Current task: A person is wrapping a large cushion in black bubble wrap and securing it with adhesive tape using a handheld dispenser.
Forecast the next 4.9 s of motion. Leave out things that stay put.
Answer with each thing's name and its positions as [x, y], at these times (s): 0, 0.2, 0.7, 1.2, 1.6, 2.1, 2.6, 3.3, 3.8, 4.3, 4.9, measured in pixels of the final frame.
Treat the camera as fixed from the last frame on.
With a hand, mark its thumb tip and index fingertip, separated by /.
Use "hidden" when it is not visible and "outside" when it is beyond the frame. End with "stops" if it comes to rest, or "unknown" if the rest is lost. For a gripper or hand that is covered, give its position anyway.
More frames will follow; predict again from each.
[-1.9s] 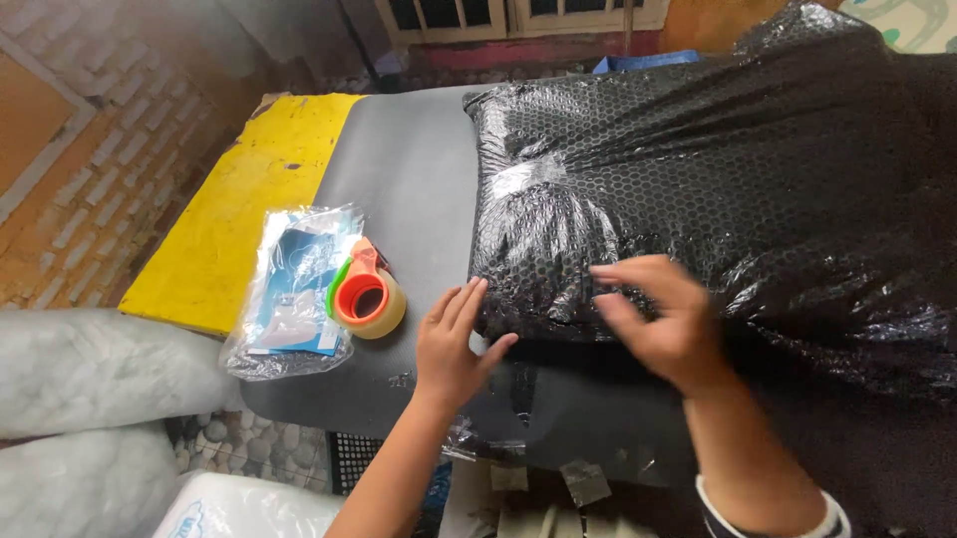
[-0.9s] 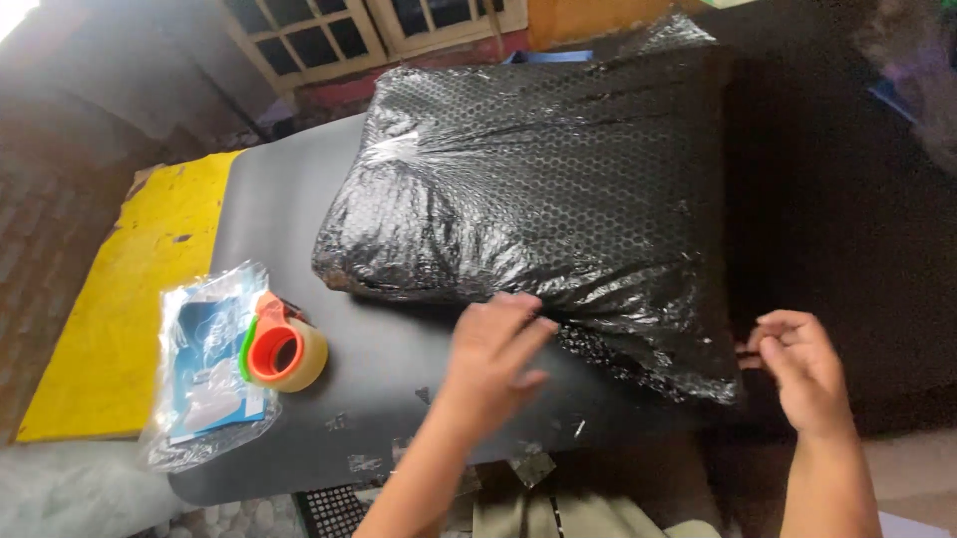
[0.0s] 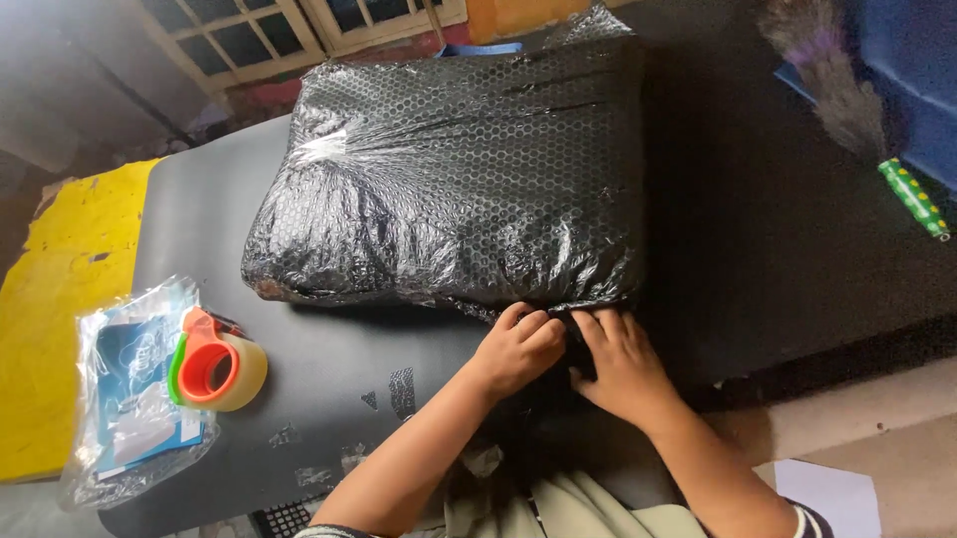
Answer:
cushion wrapped in black bubble wrap: [461, 179] [460, 178] [460, 176] [460, 177] [457, 180] [463, 186] [473, 211] [473, 211] [448, 179] [457, 178] [463, 175]
piece of clear tape: [313, 478] [313, 478] [313, 478] [313, 478] [313, 478] [313, 478] [313, 478] [267, 518] [454, 419] [605, 361] hidden
left hand: [564, 339]/[557, 336] [570, 333]/[566, 333] [562, 323]/[568, 316] [567, 322]/[569, 307] [554, 295]/[549, 299] [442, 390]/[433, 386] outside/[274, 528] outside [498, 464]/[482, 459] [613, 391]/[604, 381] [582, 311]/[588, 305]
right hand: [575, 377]/[575, 312] [575, 357]/[575, 327] [604, 333]/[600, 336] [601, 297]/[610, 278] [603, 292]/[608, 277] [610, 295]/[617, 283] [615, 287]/[626, 276] [615, 283]/[626, 273] [604, 285]/[613, 274] stops

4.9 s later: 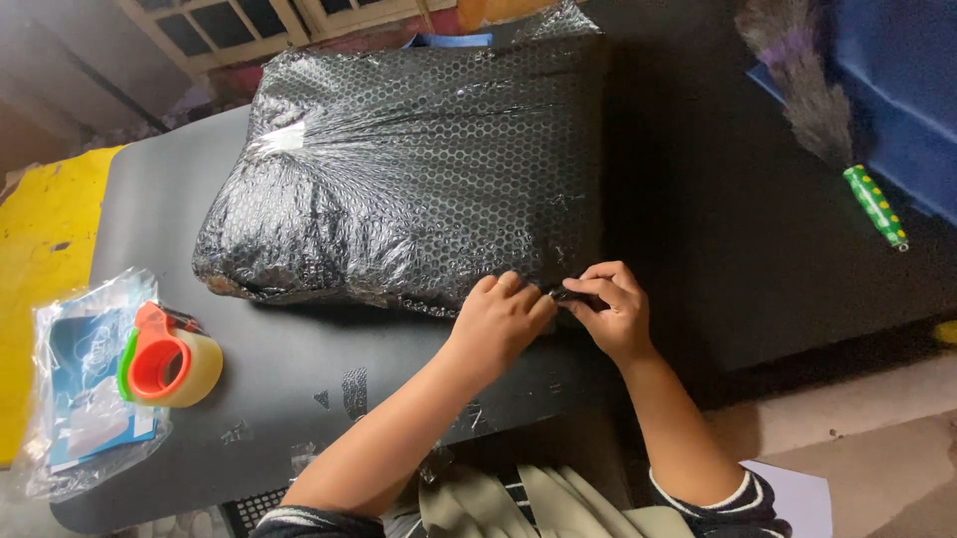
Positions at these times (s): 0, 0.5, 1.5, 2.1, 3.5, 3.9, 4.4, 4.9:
cushion wrapped in black bubble wrap: [419, 172] [416, 168] [409, 169] [411, 170] [474, 168] [499, 165] [485, 193] [473, 219]
piece of clear tape: hidden hidden [551, 224] [514, 244] hidden hidden hidden hidden
left hand: [538, 313]/[543, 308] [534, 325]/[538, 287] [541, 305]/[548, 242] [486, 271]/[501, 245] [397, 253]/[345, 206] [448, 381]/[372, 299] [288, 294]/[217, 271] [377, 361]/[356, 288]
right hand: [561, 295]/[565, 281] [561, 295]/[565, 282] [551, 294]/[566, 280] [533, 311]/[546, 272] [529, 221]/[571, 175] [674, 171]/[689, 154] [441, 451]/[433, 394] [503, 460]/[463, 395]

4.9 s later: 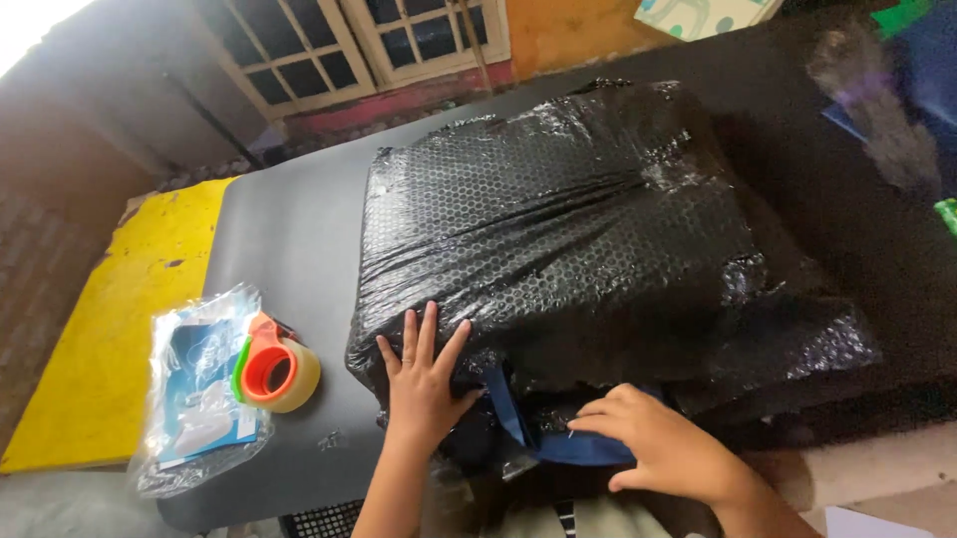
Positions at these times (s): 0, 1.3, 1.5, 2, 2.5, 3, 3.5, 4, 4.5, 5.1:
cushion wrapped in black bubble wrap: [576, 262] [581, 261] [577, 256] [565, 252] [562, 239] [566, 240] [567, 239] [572, 238] [575, 240] [575, 230]
left hand: [476, 392]/[468, 323] [487, 321]/[482, 309] [514, 324]/[475, 277] [496, 306]/[475, 266] [465, 313]/[486, 286] [518, 351]/[515, 365] [544, 400]/[533, 358] [517, 368]/[516, 366] [513, 365]/[519, 352] [525, 315]/[524, 311]
right hand: [612, 494]/[569, 427] [579, 227]/[573, 227] [603, 228]/[587, 203] [649, 178]/[639, 171] [759, 365]/[744, 370] [716, 350]/[713, 334] [600, 389]/[606, 339] [611, 346]/[611, 341] [603, 300]/[593, 290] [567, 336]/[541, 348]

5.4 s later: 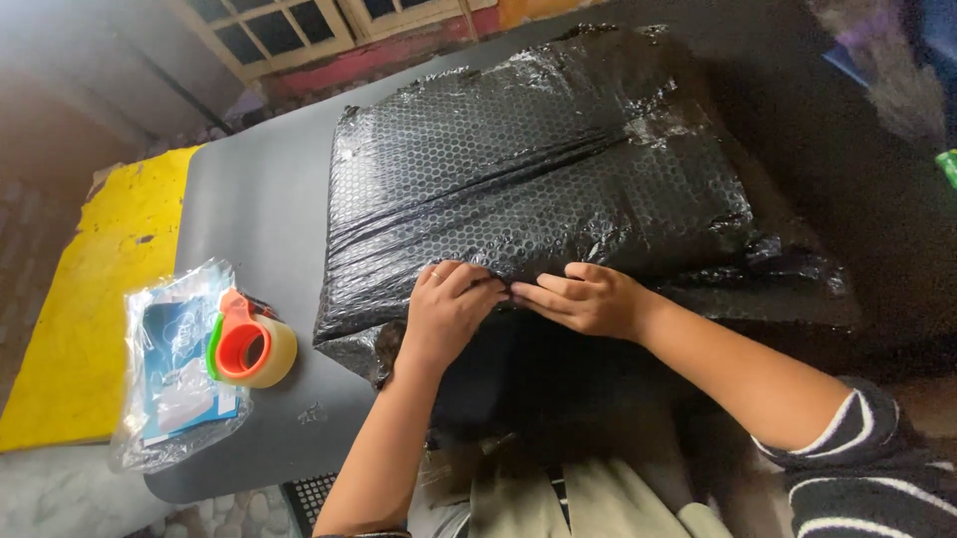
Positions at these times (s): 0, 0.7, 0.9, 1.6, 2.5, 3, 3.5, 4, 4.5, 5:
cushion wrapped in black bubble wrap: [546, 194] [550, 194] [520, 180] [498, 192] [498, 201] [495, 201] [500, 203] [502, 198] [504, 198] [516, 187]
piece of clear tape: hidden [389, 457] [389, 457] [389, 457] [387, 463] [386, 462] [388, 460] [390, 465] [420, 489] [476, 364]
left hand: [503, 292]/[500, 286] [415, 353]/[407, 296] [366, 315]/[338, 277] [395, 507]/[391, 484] [391, 481]/[382, 491] [392, 487]/[392, 485] [397, 476]/[395, 486] [397, 489]/[402, 498] [414, 515]/[415, 522] [465, 359]/[460, 359]
right hand: [538, 299]/[521, 300] [540, 295]/[527, 293] [500, 268]/[488, 266] [485, 268]/[473, 268] [484, 270]/[474, 271] [488, 269]/[474, 270] [486, 271]/[474, 270] [488, 269]/[475, 269] [492, 271]/[476, 271] [496, 271]/[495, 264]

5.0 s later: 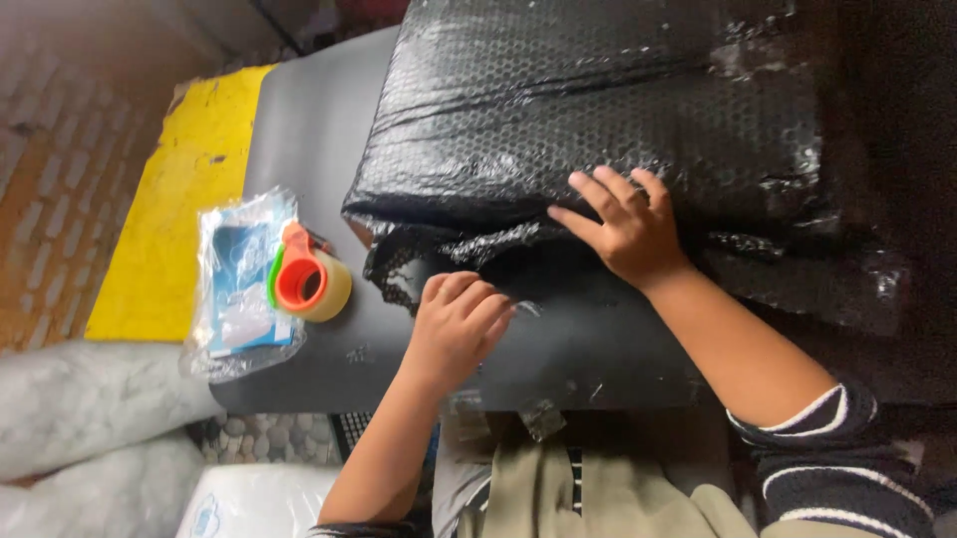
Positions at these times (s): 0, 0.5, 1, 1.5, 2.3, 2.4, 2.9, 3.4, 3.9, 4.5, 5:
cushion wrapped in black bubble wrap: [598, 120] [602, 109] [605, 96] [611, 89] [607, 92] [609, 95] [607, 99] [607, 100] [656, 105] [639, 107] [637, 109]
left hand: [509, 304]/[504, 304] [551, 233]/[544, 242] [561, 210]/[559, 213] [547, 191]/[551, 186] [545, 198]/[549, 184] [552, 231]/[550, 179] [546, 213]/[541, 175] [372, 210]/[340, 180] [423, 283]/[416, 257] [444, 322]/[455, 306] [487, 307]/[490, 286]
right hand: [559, 216]/[558, 208] [580, 205]/[570, 196] [585, 206]/[575, 194] [580, 211]/[564, 209] [560, 214]/[561, 181] [559, 213]/[560, 178] [559, 211]/[561, 178] [683, 187]/[687, 155] [528, 330]/[503, 320] [524, 306]/[501, 288] [489, 301]/[513, 311]

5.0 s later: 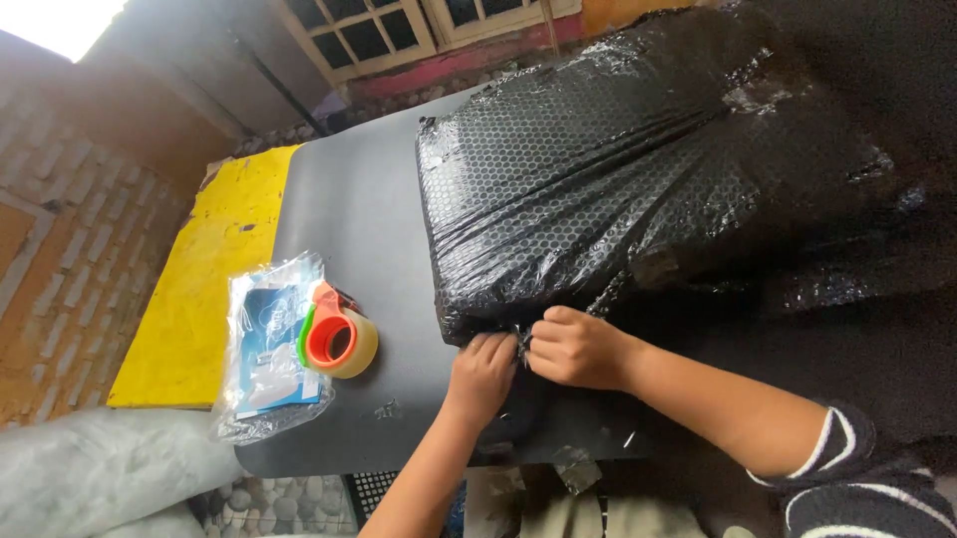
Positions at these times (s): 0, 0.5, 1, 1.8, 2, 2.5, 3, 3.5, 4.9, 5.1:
cushion wrapped in black bubble wrap: [643, 176] [642, 165] [627, 177] [602, 207] [603, 202] [613, 193] [611, 181] [619, 169] [621, 165] [613, 173]
piece of clear tape: [501, 463] [501, 463] [501, 463] [497, 464] [491, 473] [476, 370] [479, 308] hidden hidden hidden
left hand: [513, 359]/[516, 338] [484, 330]/[494, 322] [480, 317]/[480, 305] [481, 315]/[478, 308] [479, 312]/[472, 310] [477, 311]/[478, 313] [480, 319]/[470, 316] [492, 320]/[477, 307] [494, 317]/[473, 290] [464, 304]/[445, 282]
right hand: [522, 352]/[545, 361] [494, 299]/[498, 302] [503, 307]/[492, 305] [508, 452]/[511, 451] [511, 471]/[515, 479] [490, 352]/[494, 356] [494, 290]/[496, 294] [484, 286]/[496, 285] [495, 332]/[491, 273] [649, 242]/[662, 187]

